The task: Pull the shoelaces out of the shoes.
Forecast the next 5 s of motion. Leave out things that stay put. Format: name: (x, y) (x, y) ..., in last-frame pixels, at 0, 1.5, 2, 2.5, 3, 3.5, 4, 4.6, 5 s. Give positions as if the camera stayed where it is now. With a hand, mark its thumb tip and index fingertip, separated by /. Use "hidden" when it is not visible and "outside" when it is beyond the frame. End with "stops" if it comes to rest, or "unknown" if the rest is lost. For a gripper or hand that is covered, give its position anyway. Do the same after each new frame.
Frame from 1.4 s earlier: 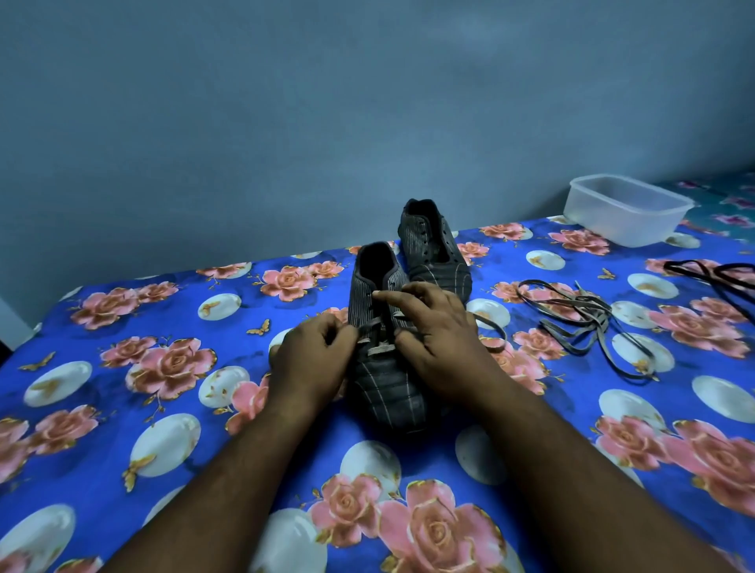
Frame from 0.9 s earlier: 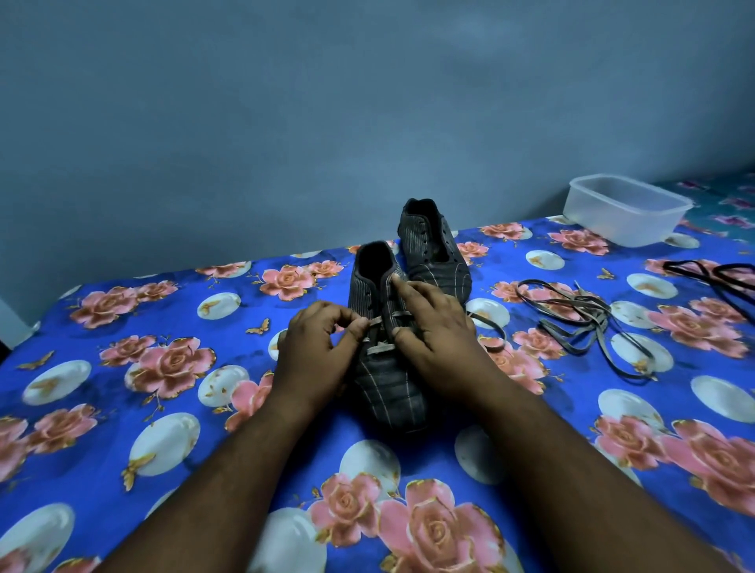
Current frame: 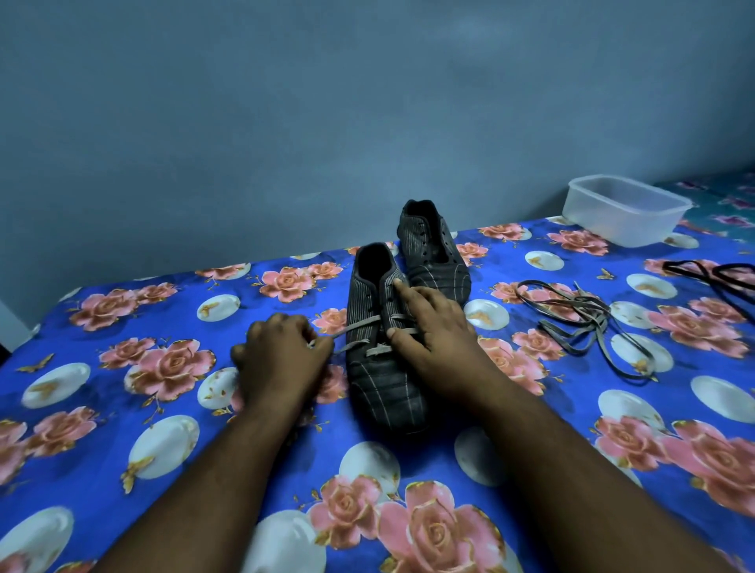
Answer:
flat grey shoelace: (354, 326) (373, 324) (358, 324) (377, 343) (347, 341) (359, 340) (369, 344) (378, 351) (377, 345)
left hand: (321, 336)/(312, 344) (361, 324)/(357, 325) (324, 330)/(317, 340) (370, 322)/(365, 327) (310, 327)/(301, 339) (375, 342)/(360, 289) (385, 362)/(355, 288) stops
right hand: (390, 328)/(396, 277) (390, 328)/(396, 277) (390, 328)/(396, 278) (390, 329)/(396, 278) (391, 330)/(395, 280) (381, 334)/(380, 332) (374, 337)/(371, 345) (379, 311)/(395, 336) (379, 324)/(380, 339)

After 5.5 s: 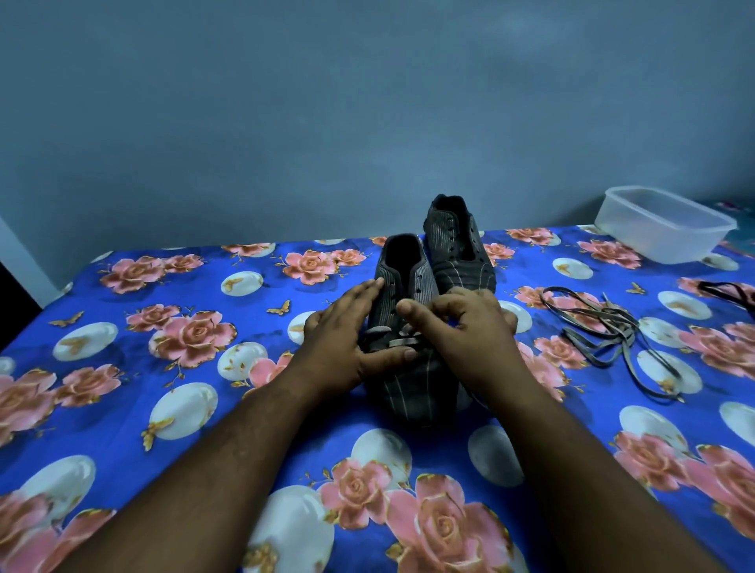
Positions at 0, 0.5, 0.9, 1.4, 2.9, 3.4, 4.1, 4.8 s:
flat grey shoelace: (399, 337) (386, 332) (399, 337) (424, 322) (402, 337) (435, 323) (433, 329) (409, 333)
right hand: (400, 302)/(426, 339) (385, 328)/(420, 342) (404, 318)/(426, 331) (462, 290)/(464, 303) (411, 322)/(418, 320) (482, 289)/(485, 291) (466, 288)/(470, 290) (418, 313)/(425, 310)

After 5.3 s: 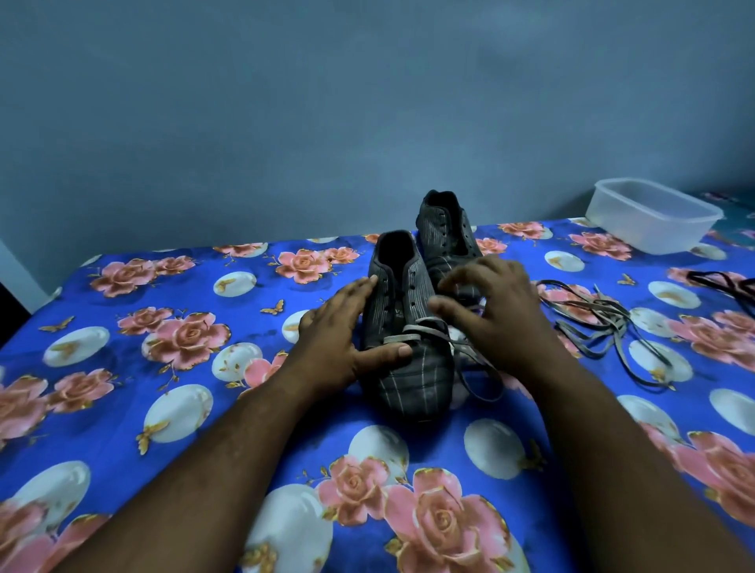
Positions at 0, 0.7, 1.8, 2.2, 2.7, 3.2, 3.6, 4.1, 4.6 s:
flat grey shoelace: (425, 331) (405, 335) (408, 323) (394, 323) (400, 311) (401, 310) (381, 312) (380, 308) (395, 313)
left hand: (407, 350)/(376, 275) (409, 335)/(400, 326) (402, 331)/(405, 337) (381, 308)/(373, 327) (393, 309)/(386, 328) (393, 301)/(382, 330) (362, 293)/(364, 308) (352, 290)/(355, 307) (386, 306)/(378, 319)
right hand: (428, 301)/(440, 293) (410, 302)/(415, 294) (413, 319)/(407, 287) (414, 319)/(407, 290) (394, 337)/(404, 289) stops

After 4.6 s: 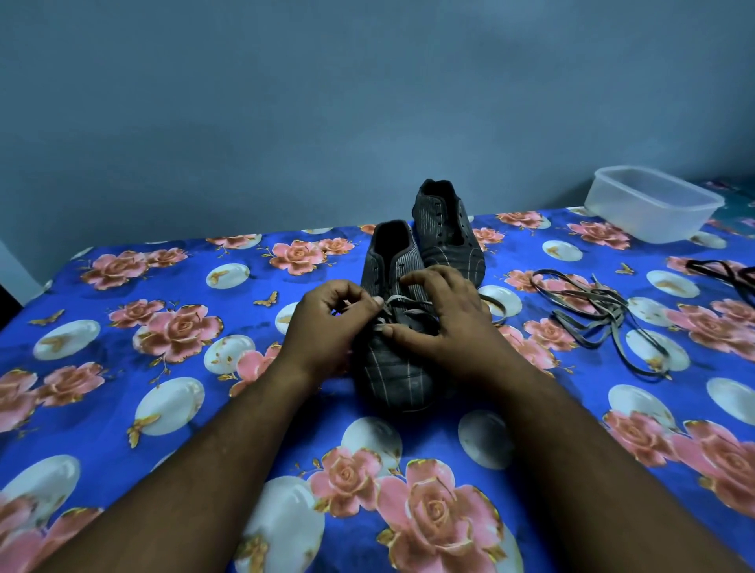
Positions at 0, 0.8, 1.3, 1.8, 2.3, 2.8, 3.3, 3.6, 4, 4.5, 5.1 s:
flat grey shoelace: (388, 304) (384, 300) (361, 294) (382, 303) (374, 297) (378, 307) (371, 299) (387, 300) (363, 293) (393, 300) (384, 301)
left hand: (378, 297)/(371, 309) (376, 293)/(370, 307) (303, 274)/(310, 286) (370, 293)/(365, 298) (355, 274)/(348, 272) (369, 280)/(356, 307) (324, 264)/(312, 279) (385, 300)/(374, 309) (311, 271)/(313, 272) (385, 299)/(374, 307) (371, 289)/(365, 286)

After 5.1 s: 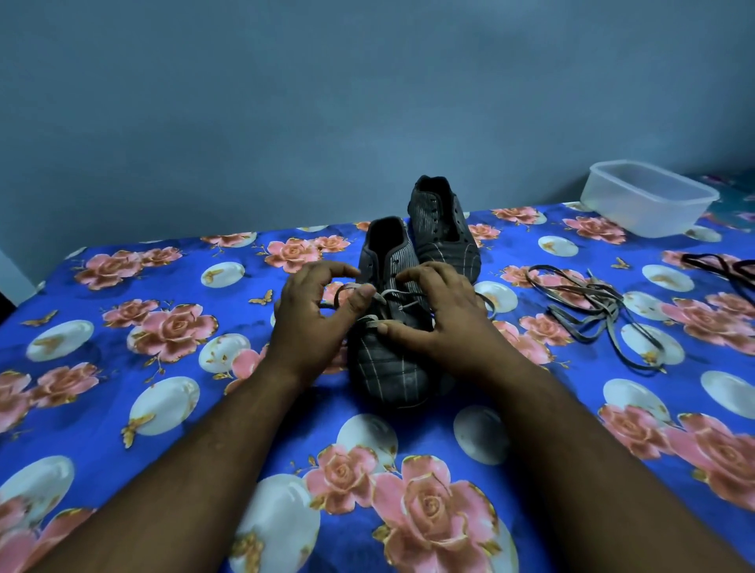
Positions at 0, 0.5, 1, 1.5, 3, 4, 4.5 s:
flat grey shoelace: (379, 298) (374, 299) (362, 322) (374, 322) (402, 304) (386, 312) (411, 304)
left hand: (365, 286)/(360, 283) (358, 290)/(362, 297) (338, 274)/(317, 249) (403, 354)/(374, 261) (411, 355)/(382, 261) stops
right hand: (381, 325)/(395, 280) (382, 323)/(393, 279) (378, 325)/(388, 295) (376, 323)/(381, 319) (435, 266)/(436, 267) (392, 288)/(398, 259) (425, 255)/(427, 263)

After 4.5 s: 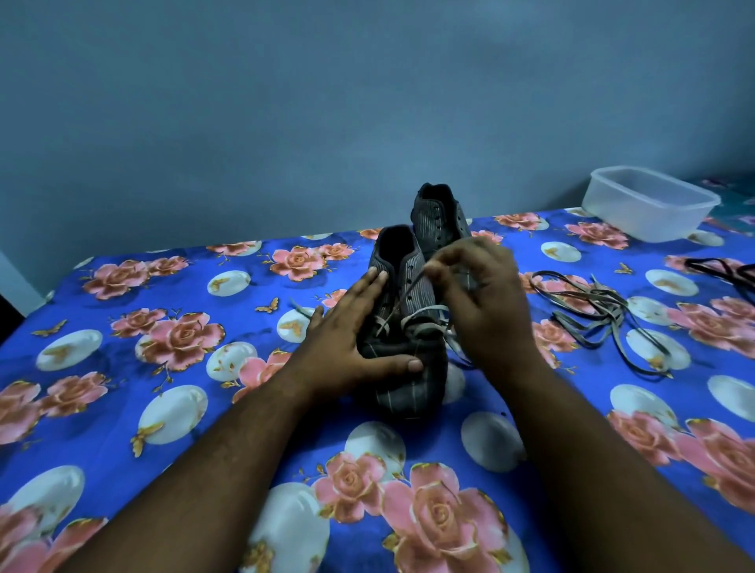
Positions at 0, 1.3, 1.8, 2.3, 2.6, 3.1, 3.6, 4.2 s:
flat grey shoelace: (416, 312) (395, 314) (421, 310) (431, 317) (417, 319) (458, 309) (436, 318) (449, 307)
right hand: (430, 263)/(432, 271) (405, 294)/(413, 266) (391, 306)/(398, 305) (437, 285)/(454, 281) (424, 343)/(431, 326) (511, 232)/(506, 239) (420, 332)/(426, 324) (472, 258)/(488, 251)

